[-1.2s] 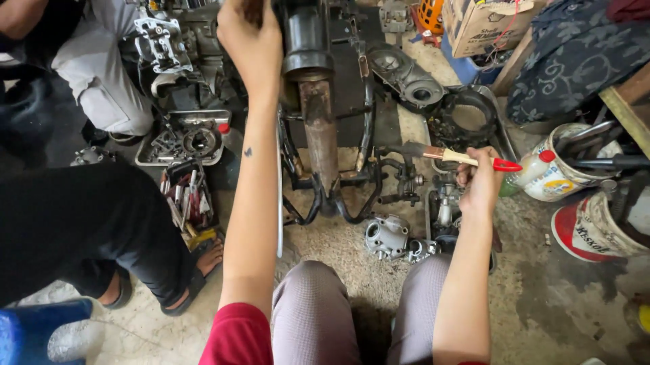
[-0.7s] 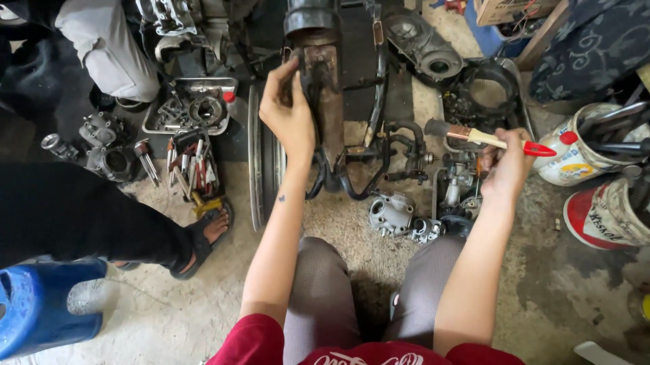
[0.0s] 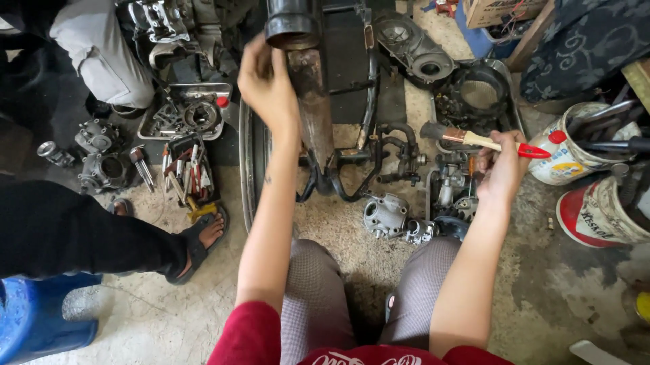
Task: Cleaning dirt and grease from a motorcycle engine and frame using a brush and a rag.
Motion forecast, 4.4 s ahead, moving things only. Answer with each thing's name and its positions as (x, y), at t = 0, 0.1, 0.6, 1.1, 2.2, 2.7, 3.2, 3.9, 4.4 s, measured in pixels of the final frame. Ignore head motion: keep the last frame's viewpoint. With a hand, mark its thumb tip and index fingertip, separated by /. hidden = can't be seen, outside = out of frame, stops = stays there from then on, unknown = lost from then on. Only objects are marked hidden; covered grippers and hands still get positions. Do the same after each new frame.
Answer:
paintbrush with red-tipped handle: (481, 141) (481, 140) (485, 143) (483, 145) (491, 146) (491, 148) (497, 150) (497, 149) (480, 147)
dark olive rag: (266, 65) (282, 79) (298, 77) (271, 100) hidden hidden hidden (327, 79) (358, 57)
left hand: (279, 45)/(272, 31) (284, 74)/(279, 62) (288, 64)/(259, 56) (319, 80)/(314, 65) (356, 101)/(378, 83) unknown
right hand: (495, 136)/(502, 145) (494, 135)/(500, 144) (497, 136)/(503, 147) (495, 137)/(499, 145) (503, 140)/(511, 150) (502, 142)/(506, 150) (508, 144)/(514, 153) (510, 142)/(518, 154) (491, 139)/(499, 148)

